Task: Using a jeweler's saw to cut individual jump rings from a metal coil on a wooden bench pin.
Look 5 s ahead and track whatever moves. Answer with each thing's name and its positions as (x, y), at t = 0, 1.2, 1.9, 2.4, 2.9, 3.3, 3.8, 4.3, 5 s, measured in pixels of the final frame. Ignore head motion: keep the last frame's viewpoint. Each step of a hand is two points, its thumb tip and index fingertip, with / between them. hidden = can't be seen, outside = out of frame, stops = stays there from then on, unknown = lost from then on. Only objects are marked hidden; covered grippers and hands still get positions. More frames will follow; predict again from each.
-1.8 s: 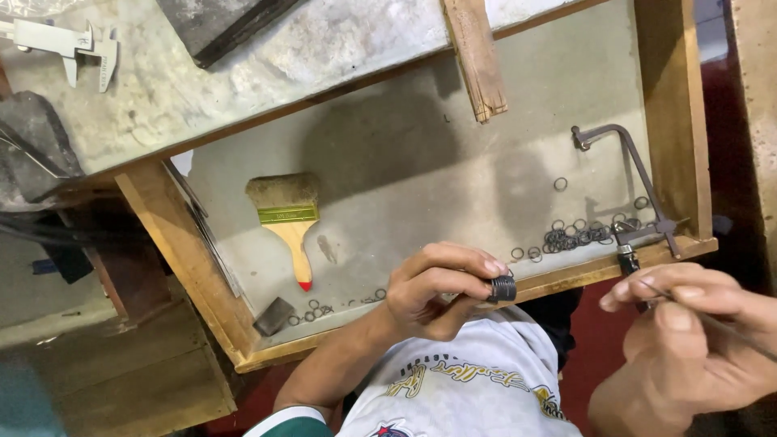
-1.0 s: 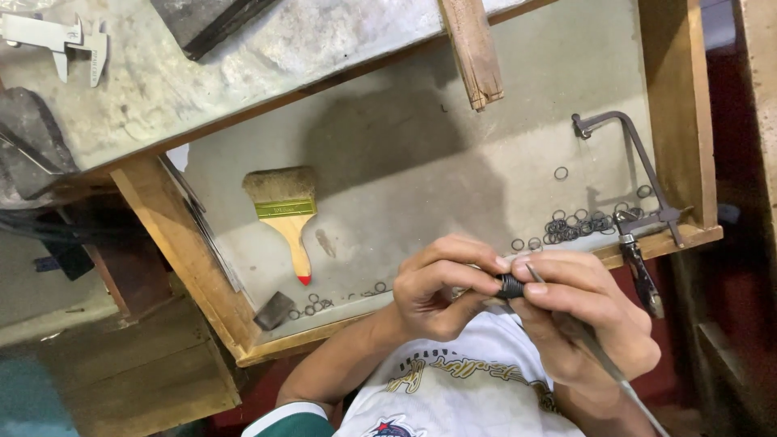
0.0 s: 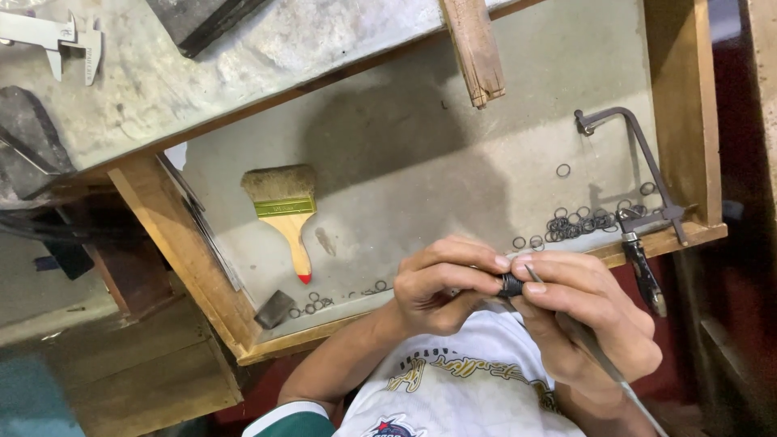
dark metal wire coil: (510, 285) (509, 246) (522, 250) (521, 251) (521, 251) (519, 251) (521, 251) (519, 252) (515, 252)
long thin metal file: (596, 352) (609, 356) (615, 354) (614, 355) (613, 354) (613, 354) (632, 355) stops
left hand: (492, 286)/(496, 285) (495, 253)/(493, 246) (509, 263)/(508, 252) (509, 263)/(506, 253) (507, 262)/(504, 253) stops
right hand: (519, 297)/(528, 290) (566, 308)/(581, 283) (535, 280)/(549, 284) (533, 278)/(545, 283) (531, 277)/(546, 282) (530, 276)/(545, 281) (537, 282)/(552, 281) (533, 278)/(546, 281) (528, 276)/(535, 277)

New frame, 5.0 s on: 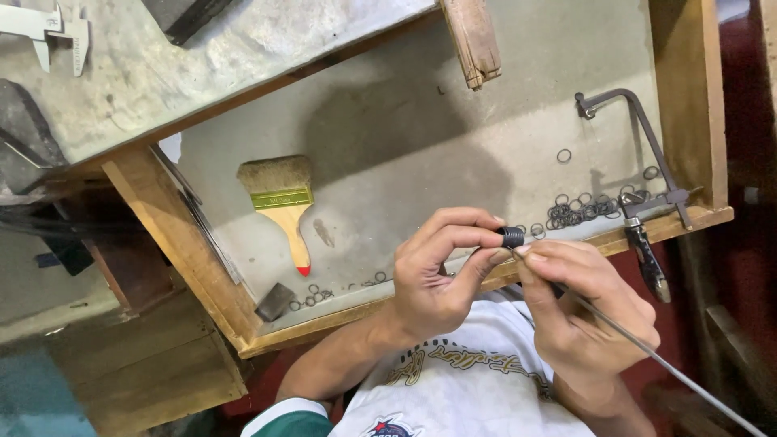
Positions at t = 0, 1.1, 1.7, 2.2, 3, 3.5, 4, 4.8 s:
dark metal wire coil: (512, 237) (489, 239) (486, 276) (486, 294) (488, 286) (506, 265) (505, 260) (549, 215)
long thin metal file: (634, 340) outside stops
left hand: (500, 249)/(498, 240) (476, 247)/(479, 238) (473, 276)/(487, 269) (467, 288)/(482, 286) (469, 283)/(481, 279) (493, 265)/(502, 256) (492, 260)/(501, 251) (283, 48)/(267, 28)
right hand: (527, 261)/(534, 262) outside (464, 281)/(505, 268) (475, 299)/(508, 292) (480, 296)/(511, 283) (486, 278)/(526, 257) (487, 273)/(524, 253) (557, 226)/(563, 215)

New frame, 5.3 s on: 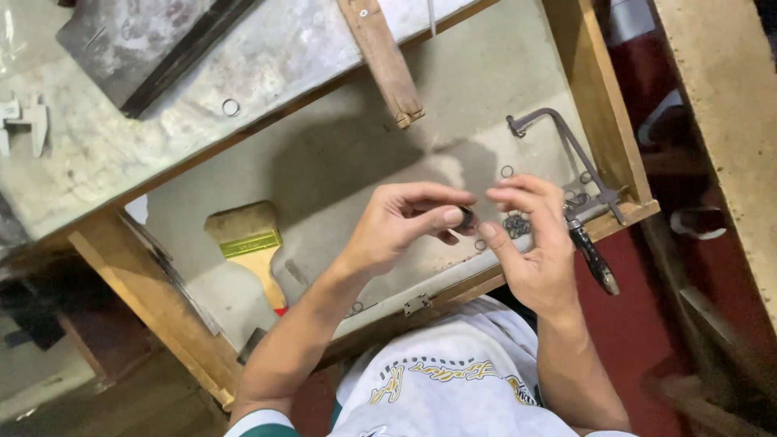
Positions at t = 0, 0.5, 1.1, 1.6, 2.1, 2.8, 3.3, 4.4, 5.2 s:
dark metal wire coil: (464, 218) (434, 191) (413, 146) (417, 144) (414, 139) (414, 134) (417, 138) stops
jeweler's saw: (584, 160) (635, 137) (496, 69) (524, 78) (523, 92) (522, 99) (463, 136) (425, 151) (424, 143)
left hand: (459, 215)/(472, 202) (422, 193)/(434, 184) (403, 144)/(408, 137) (408, 144)/(412, 136) (407, 137)/(409, 133) (405, 132)/(411, 122) (407, 136)/(408, 130) (403, 136)/(413, 129) (407, 140)/(408, 135)
right hand: (486, 223)/(491, 194) (565, 218)/(567, 213) (414, 157)/(429, 139) (414, 149)/(430, 136) (412, 143)/(428, 132) (426, 155)/(449, 131) (451, 186)/(447, 156) (447, 201)/(440, 174) (444, 216)/(448, 181)

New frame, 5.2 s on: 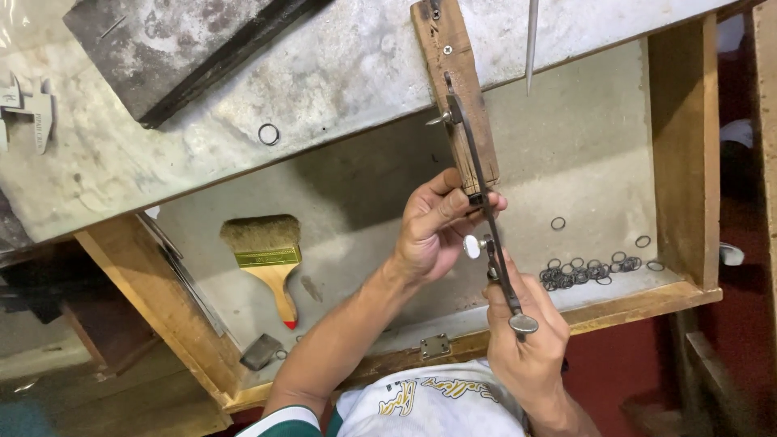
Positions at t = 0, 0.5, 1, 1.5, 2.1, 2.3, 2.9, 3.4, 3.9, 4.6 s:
jeweler's saw: (486, 203) (487, 207) (484, 204) (484, 204) (485, 207) (486, 210) (487, 214) (492, 227) (483, 192) (488, 204)
right hand: (495, 292)/(507, 256) (494, 294)/(507, 257) (491, 289)/(504, 251) (490, 287)/(502, 251) (493, 293)/(502, 255) (494, 292)/(503, 256) (492, 294)/(501, 259) (494, 302)/(503, 268) (489, 266)/(489, 231) (494, 275)/(491, 239)

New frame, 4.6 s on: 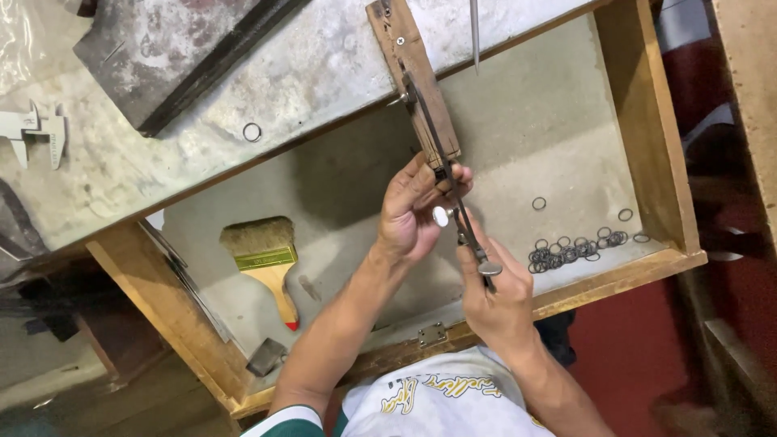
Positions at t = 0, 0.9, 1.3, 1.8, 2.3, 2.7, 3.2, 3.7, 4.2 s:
dark metal wire coil: (442, 174) (438, 171) (438, 171) (438, 171) (438, 171) (438, 171) (438, 171) (452, 188) (476, 310)
jeweler's saw: (449, 174) (451, 218) (426, 267) (409, 291) (656, 233) (627, 199) (610, 222) stops
single metal jump ring: (251, 132) (251, 132) (251, 132) (251, 132) (251, 132) (251, 132) (339, 180) (405, 228) (465, 300)
small bunch of dark jump rings: hidden (451, 195) (445, 245) (441, 260) hidden hidden hidden hidden hidden
left hand: (428, 169)/(442, 160) (438, 198)/(441, 170) (443, 260)/(443, 238) (429, 263)/(443, 266) (534, 267)/(529, 234) (320, 155)/(283, 138) (345, 191)/(337, 185) (406, 241)/(402, 230) (465, 335)/(457, 323)
right hand: (464, 242)/(457, 208) (467, 285)/(475, 256) (472, 306)/(473, 294) (464, 320)/(464, 309) (572, 306)/(582, 274) (592, 281)/(610, 259) (463, 221)/(497, 201) (447, 202)/(451, 180) (498, 311)/(487, 283)

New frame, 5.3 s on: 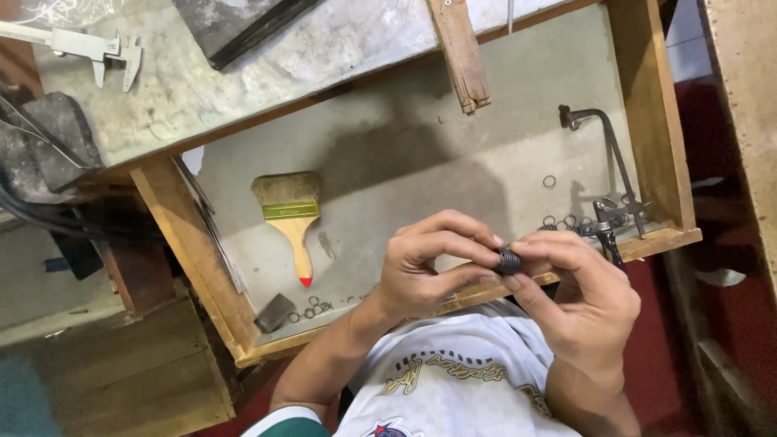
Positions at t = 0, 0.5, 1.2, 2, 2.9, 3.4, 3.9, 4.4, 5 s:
dark metal wire coil: (507, 261) (507, 265) (503, 264) (500, 266) (470, 243) (463, 256) (478, 239) (486, 241) (491, 242)
long thin metal file: (510, 16) (510, 16) (510, 16) (510, 16) (510, 16) (481, 24) (576, 249) (551, 316) (554, 313)
left hand: (495, 275)/(496, 261) (490, 271)/(496, 265) (489, 272)/(494, 263) (485, 270)/(490, 265) (457, 252)/(458, 245) (447, 261)/(454, 258) (468, 250)/(464, 241) (473, 251)/(476, 242) (479, 253)/(480, 245)
right hand: (507, 271)/(520, 248) (511, 275)/(522, 254) (509, 270)/(517, 254) (500, 273)/(514, 252) (550, 21)/(551, 39) (528, 47)/(530, 19) (559, 259)/(583, 250) (512, 280)/(529, 279) (509, 279)/(528, 279)

